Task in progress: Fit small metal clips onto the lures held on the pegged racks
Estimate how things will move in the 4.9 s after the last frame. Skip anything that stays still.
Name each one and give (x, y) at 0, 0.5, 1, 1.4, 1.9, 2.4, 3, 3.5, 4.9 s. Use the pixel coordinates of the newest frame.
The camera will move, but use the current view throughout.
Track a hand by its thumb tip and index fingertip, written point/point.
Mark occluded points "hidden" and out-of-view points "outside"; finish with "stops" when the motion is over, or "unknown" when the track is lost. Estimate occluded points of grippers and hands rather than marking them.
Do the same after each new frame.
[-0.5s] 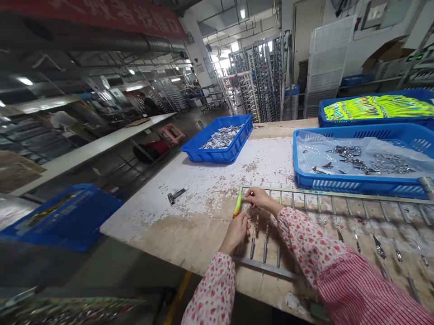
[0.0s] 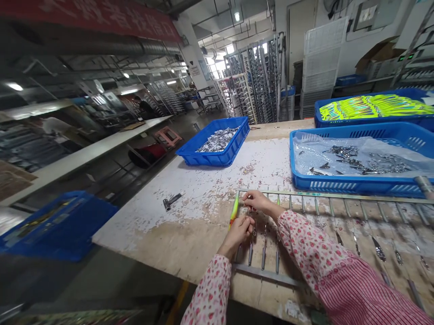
left hand: (253, 217)/(254, 224) (253, 215)/(253, 221) (239, 217)/(242, 224) (238, 222)/(236, 232) (241, 230)/(242, 238) (240, 227)/(242, 232) (235, 292)/(237, 281) (248, 294)/(246, 273) (246, 308)/(254, 301)
right hand: (245, 203)/(243, 201) (245, 203)/(243, 201) (244, 225)/(242, 226) (237, 249)/(232, 250) (236, 246)/(240, 246) (238, 249)/(236, 248) (256, 279)/(249, 240) (258, 276)/(251, 248) (258, 276)/(251, 248)

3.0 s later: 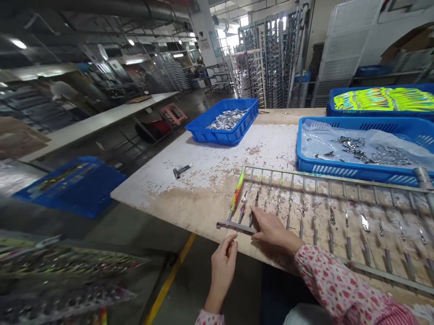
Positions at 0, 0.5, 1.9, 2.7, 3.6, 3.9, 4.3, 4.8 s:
left hand: (236, 242)/(237, 237) (246, 246)/(245, 231) (243, 255)/(250, 250) (242, 253)/(249, 249) (234, 249)/(239, 244) (233, 246)/(237, 241) (233, 246)/(238, 239) (233, 251)/(240, 243)
right hand: (253, 237)/(250, 207) (254, 234)/(250, 214) (255, 235)/(250, 213) (256, 234)/(250, 214) (254, 234)/(250, 211) (247, 233)/(241, 208) stops

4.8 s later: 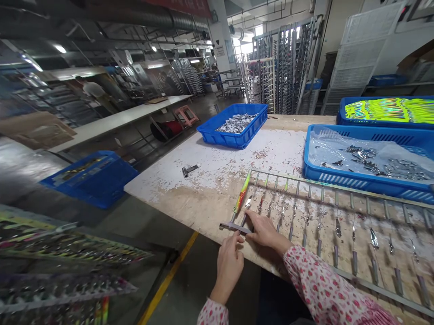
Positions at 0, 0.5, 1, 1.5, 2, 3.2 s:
long metal pegged rack with silver lures: (431, 247) (431, 247) (431, 247) (431, 247) (431, 247) outside
left hand: (234, 254)/(242, 246) (242, 238)/(244, 234) (251, 223)/(250, 222) (243, 218)/(241, 217) (240, 219)/(238, 221) (323, 250)/(318, 252)
right hand: (248, 235)/(245, 211) (248, 236)/(245, 210) (265, 230)/(264, 231) (263, 229)/(260, 230) (274, 236)/(272, 238) (378, 265)/(375, 266)

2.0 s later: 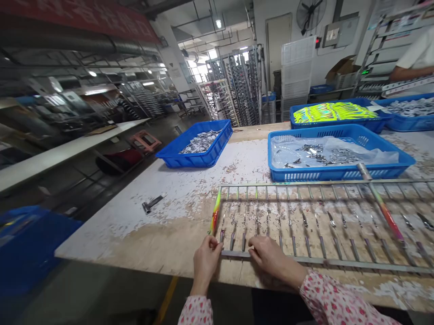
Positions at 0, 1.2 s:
left hand: (218, 243)/(216, 246) (296, 247)/(293, 250)
right hand: (252, 249)/(251, 252) (340, 244)/(338, 245)

